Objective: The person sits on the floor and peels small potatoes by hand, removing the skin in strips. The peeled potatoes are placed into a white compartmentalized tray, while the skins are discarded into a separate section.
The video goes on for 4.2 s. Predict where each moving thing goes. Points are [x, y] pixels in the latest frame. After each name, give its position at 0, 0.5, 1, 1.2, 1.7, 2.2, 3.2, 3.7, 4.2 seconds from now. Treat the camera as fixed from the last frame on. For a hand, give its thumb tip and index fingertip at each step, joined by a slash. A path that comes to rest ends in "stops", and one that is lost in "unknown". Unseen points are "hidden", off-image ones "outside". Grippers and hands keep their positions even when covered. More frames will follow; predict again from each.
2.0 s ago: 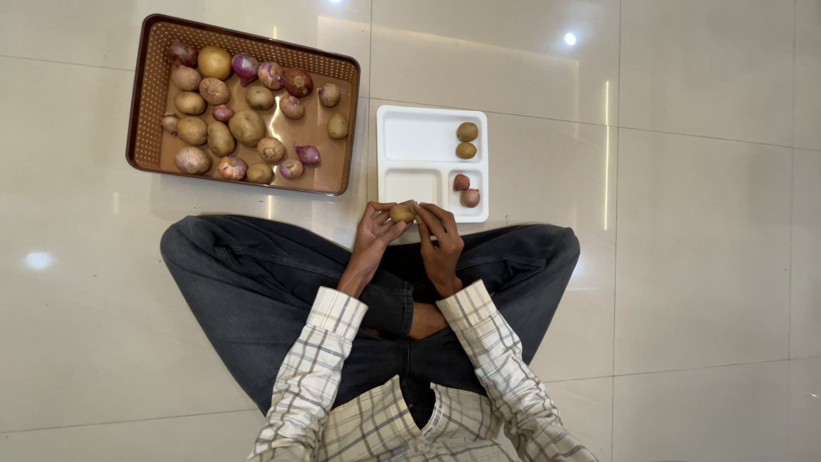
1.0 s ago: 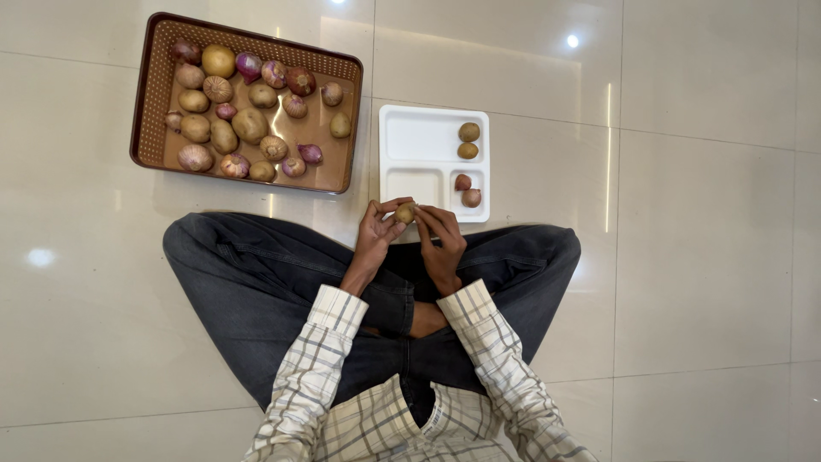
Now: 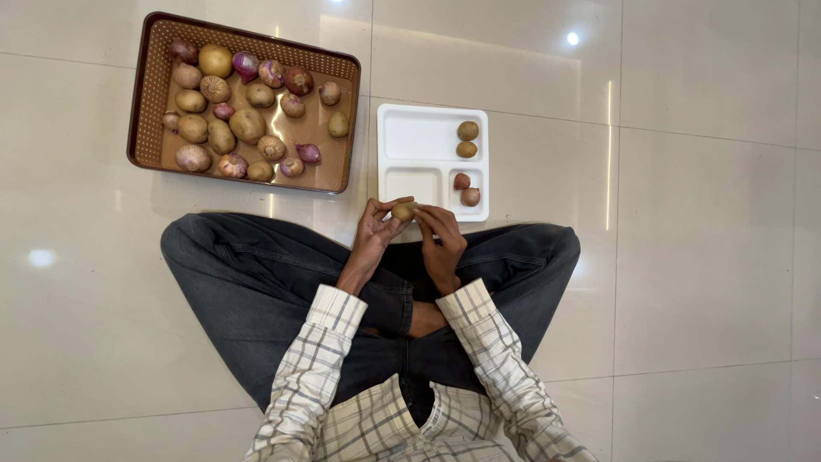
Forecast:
left hand: [400, 217]/[396, 207] [405, 220]/[400, 191] [410, 229]/[396, 186] [411, 231]/[403, 192] [409, 222]/[407, 203] [405, 222]/[394, 202] [407, 225]/[390, 207] [407, 225]/[396, 216] [408, 226]/[394, 207]

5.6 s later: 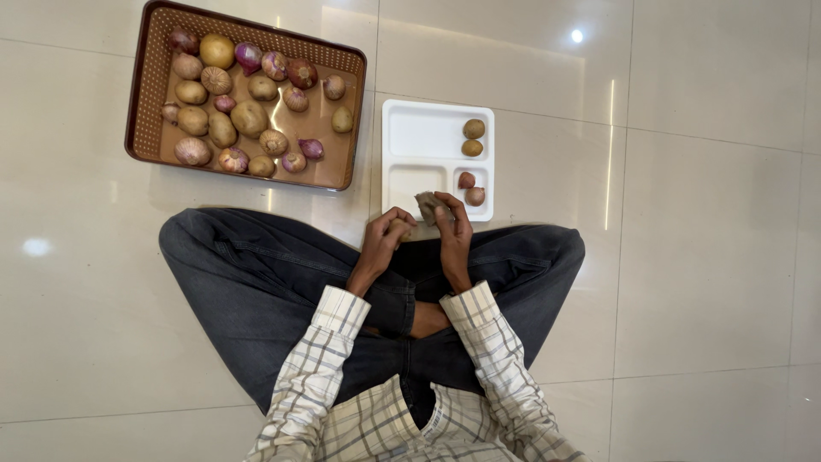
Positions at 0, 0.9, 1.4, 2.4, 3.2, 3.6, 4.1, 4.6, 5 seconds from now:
small yellow-brown potato: [400, 232] [385, 224] [384, 224] [390, 227] [388, 229] [389, 227] [399, 228] [411, 212] [407, 210]
small grey cloth: [428, 207] [412, 216] [418, 214] [427, 216] [414, 217] [424, 215] [430, 214] [427, 210] [411, 210]
left hand: [408, 224]/[414, 228] [407, 220]/[407, 212] [406, 220]/[403, 219] [418, 225]/[412, 230] [404, 215]/[410, 231] [413, 221]/[415, 228] [400, 217]/[419, 211] [409, 218]/[414, 196] [406, 217]/[411, 193]
right hand: [437, 210]/[437, 195] [421, 224]/[428, 194] [423, 224]/[430, 201] [432, 218]/[443, 191] [425, 224]/[422, 213] [429, 220]/[434, 201] [434, 217]/[435, 205] [429, 216]/[430, 197] [411, 221]/[412, 204]

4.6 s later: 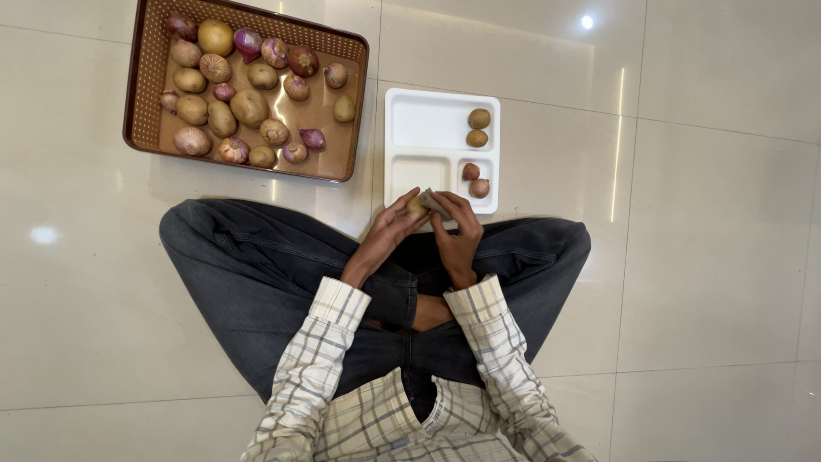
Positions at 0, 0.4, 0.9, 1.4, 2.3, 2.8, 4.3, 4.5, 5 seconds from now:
small grey cloth: [432, 204] [416, 204] [426, 197] [421, 208] [426, 209] [428, 209] [414, 212] [427, 206] [414, 213]
right hand: [435, 210]/[436, 191] [416, 215]/[417, 197] [426, 206]/[428, 190] [418, 217]/[420, 206] [425, 214]/[427, 203] [424, 214]/[427, 203] [416, 217]/[416, 207] [426, 211]/[429, 199] [416, 218]/[413, 207]

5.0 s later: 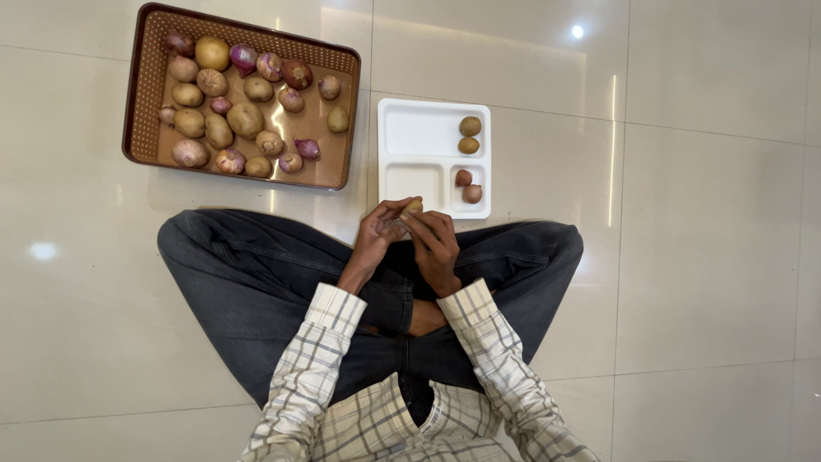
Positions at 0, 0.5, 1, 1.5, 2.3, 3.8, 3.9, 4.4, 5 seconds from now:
small grey cloth: [407, 219] [425, 214] stops
right hand: [409, 225]/[405, 214] [424, 215]/[422, 204] [414, 220]/[413, 206] [415, 219]/[413, 207] [423, 212]/[421, 201] [411, 227]/[414, 215] [414, 222]/[416, 210] [414, 220]/[419, 205] [416, 215]/[418, 201]

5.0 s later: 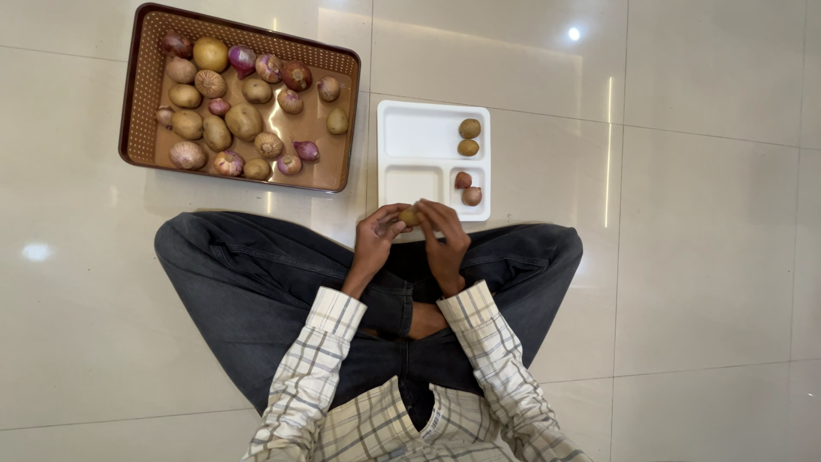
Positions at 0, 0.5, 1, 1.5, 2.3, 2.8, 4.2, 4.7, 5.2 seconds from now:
small grey cloth: [422, 213] [423, 216] [429, 217] [405, 222] [424, 213] [419, 216] [408, 208] [415, 203] [411, 213]
right hand: [419, 215]/[420, 202] [420, 217]/[422, 206] [429, 216]/[430, 205] [405, 228]/[408, 214] [422, 214]/[422, 202] [414, 221]/[418, 201] [416, 222]/[408, 207] [419, 217]/[414, 200] [416, 221]/[411, 207]

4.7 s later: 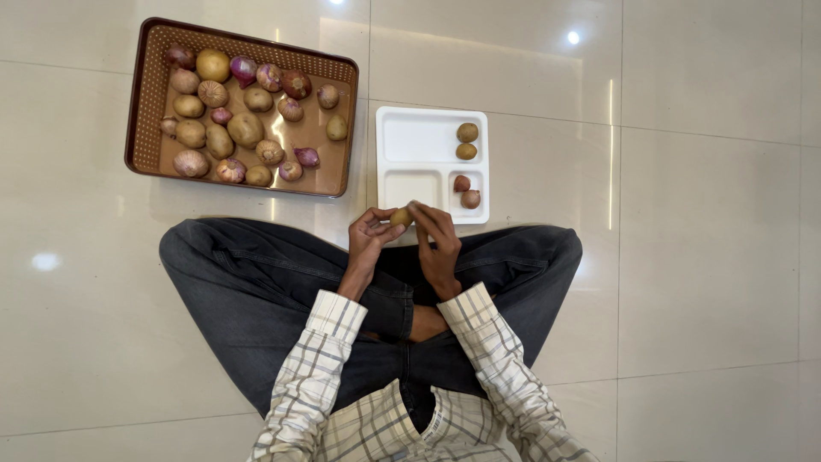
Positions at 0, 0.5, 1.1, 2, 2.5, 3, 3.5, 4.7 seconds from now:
left hand: [403, 226]/[397, 217] [400, 224]/[395, 216] [401, 219]/[399, 213] [403, 226]/[404, 201] [401, 221]/[400, 198] [402, 223]/[403, 202] [403, 223]/[403, 200] [404, 230]/[406, 207]

